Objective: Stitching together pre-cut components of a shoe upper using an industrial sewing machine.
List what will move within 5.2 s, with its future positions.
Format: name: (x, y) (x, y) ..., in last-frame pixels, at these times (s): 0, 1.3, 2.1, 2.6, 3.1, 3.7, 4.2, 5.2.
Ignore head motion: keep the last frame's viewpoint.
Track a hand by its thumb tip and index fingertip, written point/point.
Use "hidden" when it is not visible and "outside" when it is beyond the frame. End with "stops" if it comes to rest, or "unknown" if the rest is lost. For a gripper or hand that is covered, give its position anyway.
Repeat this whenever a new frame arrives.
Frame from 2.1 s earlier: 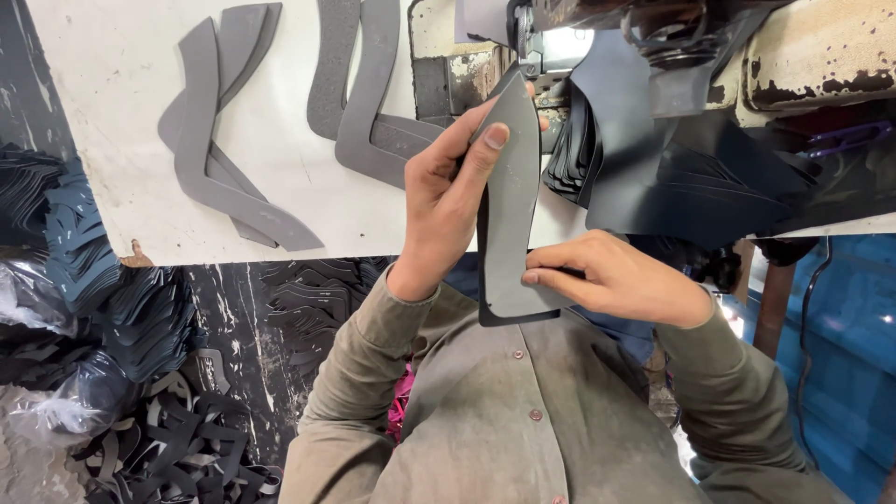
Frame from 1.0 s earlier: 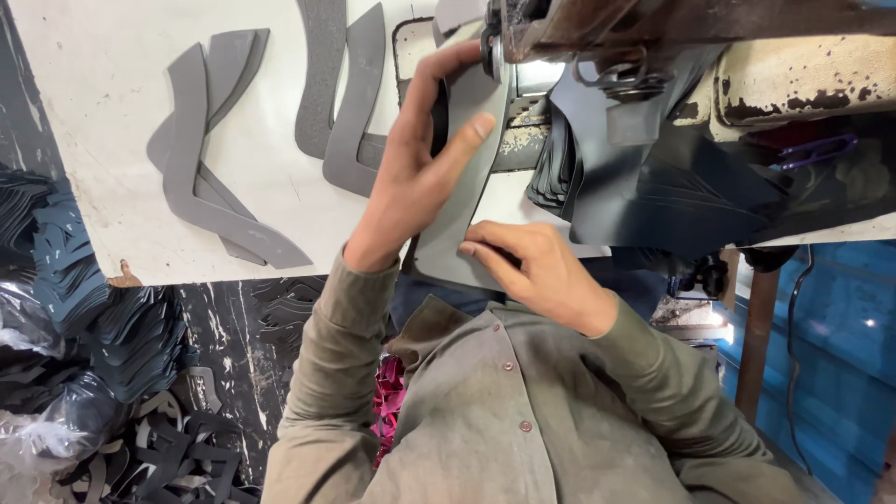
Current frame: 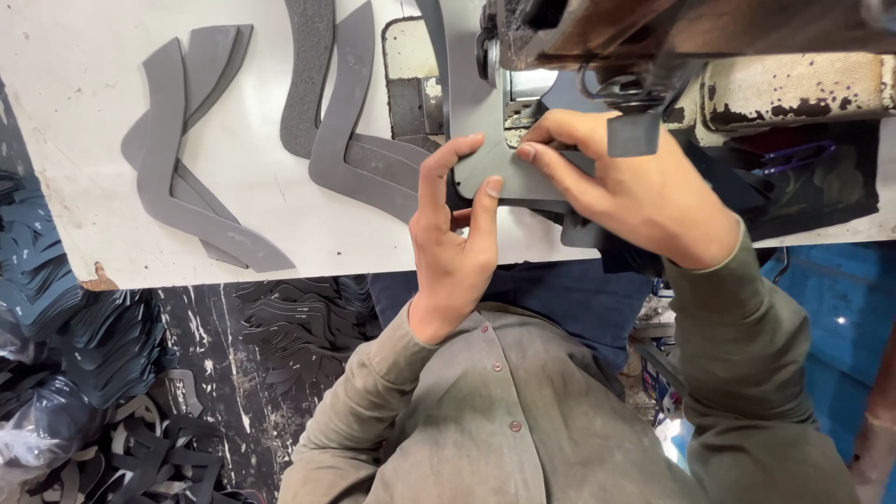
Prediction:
gray L-shaped lining piece: (484, 147) (503, 130) (496, 94) (458, 27) (458, 27) (458, 27) (458, 27) hidden
gray L-shaped lining piece: (330, 147) (330, 147) (330, 147) (330, 147) (320, 160) (445, 244) (477, 238) (469, 218)
black leather upper piece: (455, 182) (461, 99) (455, 76) hidden hidden hidden hidden hidden
black leather upper piece: (612, 187) (612, 187) (612, 187) (643, 185) (540, 164) (420, 254) (447, 188) (451, 135)
left hand: (496, 185)/(472, 139) (486, 97)/(477, 46) (483, 84)/(477, 41) (438, 51)/outside (311, 173)/(309, 166) (410, 181)/(443, 162) (491, 162)/(491, 108) (493, 135)/(479, 84)
right hand: (534, 154)/(528, 143) (517, 167)/(503, 163) (570, 181)/(565, 161) (639, 192)/(655, 203) (515, 197)/(514, 201) (481, 273)/(479, 269) (491, 292)/(483, 286) (483, 248)/(476, 245)

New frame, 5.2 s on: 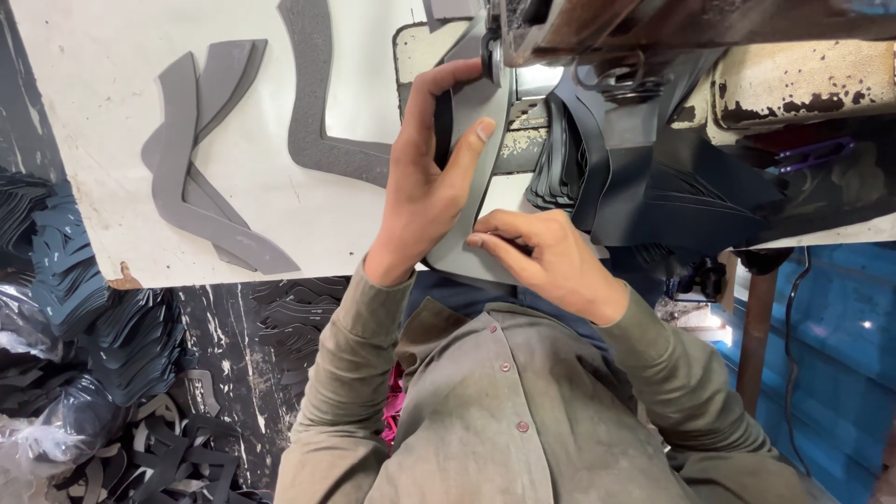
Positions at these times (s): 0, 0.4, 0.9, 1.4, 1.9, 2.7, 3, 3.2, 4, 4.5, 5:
gray L-shaped lining piece: (465, 210) (476, 202) (476, 145) (505, 118) (490, 136) (495, 92) (458, 23) (454, 46) stops
textured gray L-shaped lining piece: (307, 133) (307, 133) (307, 133) (307, 133) (307, 133) (307, 133) (307, 133) (307, 133) (297, 173) (443, 197) (472, 257)
black leather upper piece: (444, 126) (448, 115) (450, 173) (455, 88) (455, 109) (455, 81) (434, 43) hidden hidden hidden hidden
black leather upper piece: (623, 189) (623, 189) (623, 189) (623, 189) (623, 189) (623, 189) (623, 189) (623, 189) (665, 174) (417, 207) (449, 302)
left hand: (488, 129)/(474, 78) (483, 103)/(468, 60) (492, 172)/(469, 126) (466, 84)/(462, 47) (481, 110)/(472, 58) (478, 92)/(475, 58) (470, 43)/(462, 20) (449, 59)/(429, 3) (298, 175)/(288, 171) (438, 233)/(445, 218) (472, 188)/(486, 148)
right hand: (480, 242)/(474, 239) (505, 209)/(497, 204) (536, 140)/(538, 132) (540, 127)/(548, 114) (508, 161)/(502, 161) (512, 117)/(500, 117) (562, 107)/(568, 85) (568, 113)/(580, 85) (700, 172)/(716, 189) (458, 245)/(461, 235) (497, 299)/(497, 288)

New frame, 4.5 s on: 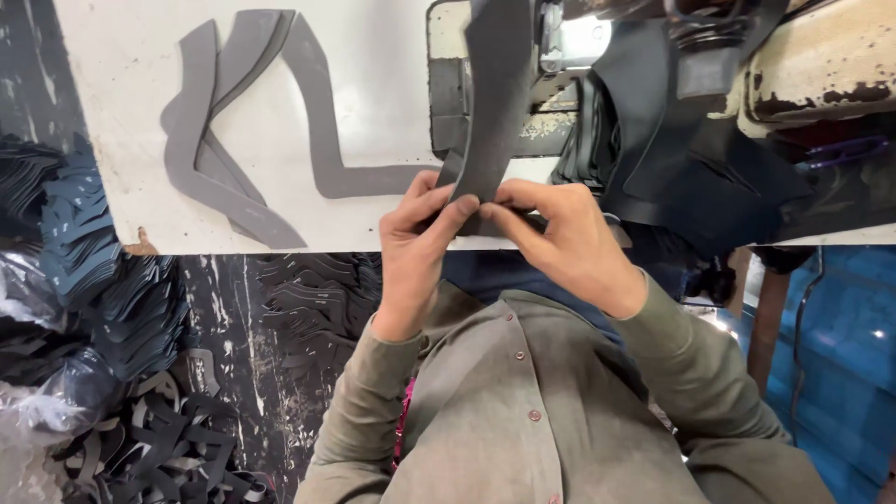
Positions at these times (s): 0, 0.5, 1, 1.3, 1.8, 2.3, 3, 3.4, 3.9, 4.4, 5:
textured gray L-shaped lining piece: (483, 161) (509, 223) (512, 194) (482, 222) (482, 219) (493, 198) (485, 190) (485, 194) (503, 175) (516, 121) (553, 100)
black leather upper piece: (451, 175) (479, 271) (486, 145) (470, 141) (455, 248) (476, 132) (476, 100) (472, 113) (481, 102) (486, 149) (509, 63)
left hand: (468, 205)/(476, 191) (512, 155)/(528, 115) (518, 147)/(526, 109) (507, 140)/(517, 98) (476, 122)/(478, 87) (510, 121)/(522, 90) (524, 107)/(519, 46) (518, 119)/(513, 52) (525, 100)/(512, 52) (527, 156)/(504, 103) (514, 73)/(513, 29)
right hand: (490, 216)/(492, 207) (524, 276)/(522, 265) (490, 261)/(481, 258) (480, 270)/(480, 275) (508, 270)/(499, 267) (473, 256)/(474, 257) (485, 236)/(482, 234) (487, 240)/(484, 236) (525, 200)/(519, 191) (559, 127)/(552, 125) (589, 105)/(611, 91)

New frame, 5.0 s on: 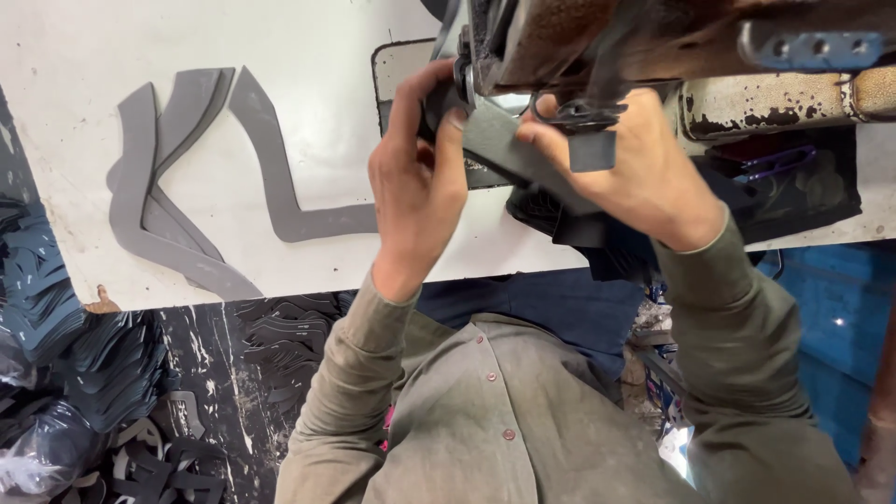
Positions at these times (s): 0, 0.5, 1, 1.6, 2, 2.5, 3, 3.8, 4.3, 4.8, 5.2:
textured gray L-shaped lining piece: (490, 133) (472, 151) (459, 133) (456, 81) (429, 22) (423, 38) hidden hidden hidden hidden hidden
gray L-shaped lining piece: (284, 204) (284, 204) (284, 204) (284, 204) (284, 204) (275, 208) (433, 199) (454, 237) (433, 232) (427, 239) (453, 229)
black leather upper piece: (441, 105) (439, 122) (424, 140) (435, 95) (404, 61) hidden hidden hidden hidden hidden hidden
black leather upper piece: (593, 198) (593, 198) (593, 198) (593, 198) (593, 198) (636, 174) (410, 212) (424, 180) (411, 136) (410, 152) (427, 147)
left hand: (451, 111)/(444, 72) (463, 117)/(451, 71) (454, 163)/(445, 112) (461, 101)/(457, 78) (449, 84)/(426, 48) (290, 214)/(256, 217) (418, 243)/(422, 229) (455, 167)/(452, 121) (446, 119)/(447, 99) (458, 142)/(444, 95) (476, 137)/(458, 95)
right hand: (524, 135)/(543, 120) (492, 171)/(487, 173) (493, 153)/(481, 153) (492, 131)/(483, 133) (624, 154)/(622, 141) (662, 162)/(669, 159) (444, 259)/(442, 247) (450, 286)/(448, 289) (441, 274)/(438, 280) (444, 266)/(441, 268) (477, 244)/(474, 239)

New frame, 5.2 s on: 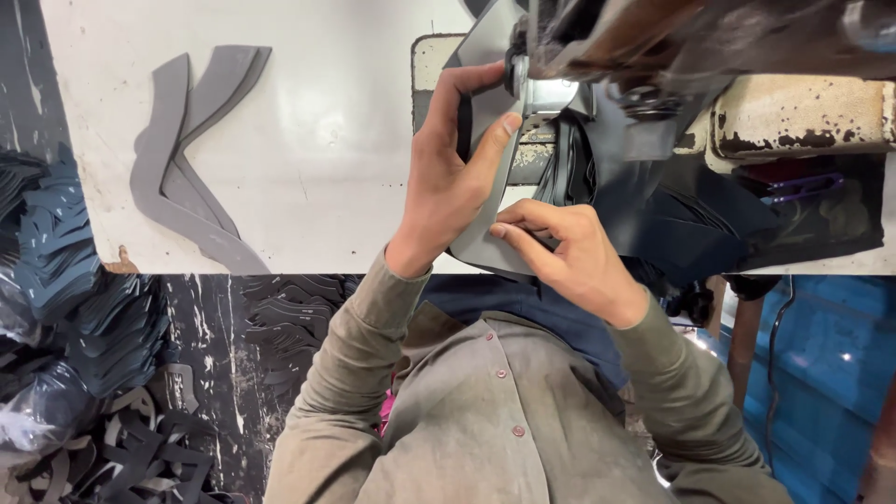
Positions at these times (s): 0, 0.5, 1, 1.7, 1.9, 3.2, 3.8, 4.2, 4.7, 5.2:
gray L-shaped lining piece: (484, 210) (489, 161) (514, 125) (504, 148) (502, 128) (467, 26) (437, 17) (467, 53) (466, 40) hidden
gray L-shaped lining piece: (147, 182) (147, 182) (147, 182) (147, 182) (147, 182) (146, 144) (357, 157) (340, 190) stops
small stack of gray L-shaped lining pieces: (217, 87) (217, 87) (217, 87) (217, 87) (217, 87) (217, 87) (406, 110) (338, 159) stops
black leather upper piece: (468, 126) (458, 184) (475, 142) (471, 122) (460, 141) (443, 35) (410, 10) hidden hidden hidden
black leather upper piece: (637, 196) (637, 196) (637, 196) (637, 196) (637, 196) (637, 196) (637, 196) (637, 196) (630, 209) (587, 196)
left hand: (514, 123)/(502, 79) (502, 200)/(478, 148) (509, 142)/(490, 96) (491, 124)/(491, 72) (492, 137)/(489, 89) (172, 147)/(111, 107) (382, 179)/(335, 142) (485, 62)/(493, 39) (483, 48)/(499, 30) (346, 201)/(313, 194)
right hand: (502, 231)/(499, 226) (521, 170)/(518, 164) (574, 130)/(577, 121) (522, 160)/(518, 160) (521, 155)/(514, 156) (598, 114)/(600, 106) (598, 52)/(604, 41) (620, 192)/(637, 174) (622, 222)/(649, 213) (573, 229)/(573, 227)

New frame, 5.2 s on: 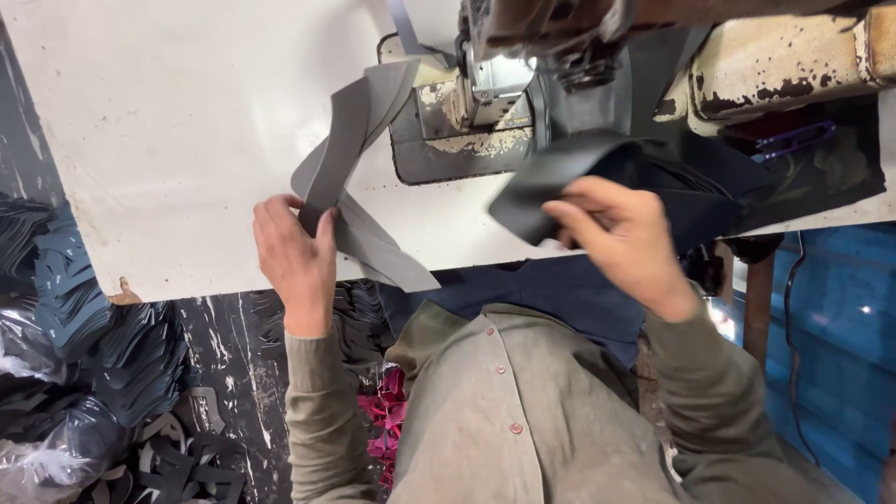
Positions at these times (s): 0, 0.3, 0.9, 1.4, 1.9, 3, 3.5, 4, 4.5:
gray L-shaped lining piece: (321, 193) (327, 199) (459, 244) (449, 221) (436, 229) (467, 176) (469, 143) (483, 136) (468, 145)
black leather upper piece: (560, 175) (500, 168) (430, 282) (418, 160) (417, 130) (426, 143) (427, 170) (428, 87) (430, 137)
left hand: (330, 208)/(296, 205) (324, 215)/(334, 209) (436, 168)/(472, 134) (455, 153)/(457, 116) (452, 118)/(449, 99) (472, 139)/(447, 91) (471, 161)/(444, 116) (447, 93)/(437, 47) (459, 131)/(446, 78)
right hand: (555, 211)/(555, 208) (493, 199)/(486, 199) (498, 291)/(488, 282) (451, 272)/(450, 278) (450, 265)/(448, 262) (496, 189)/(488, 179) (523, 137)/(536, 117) (509, 150)/(505, 145) (492, 176)/(484, 174)

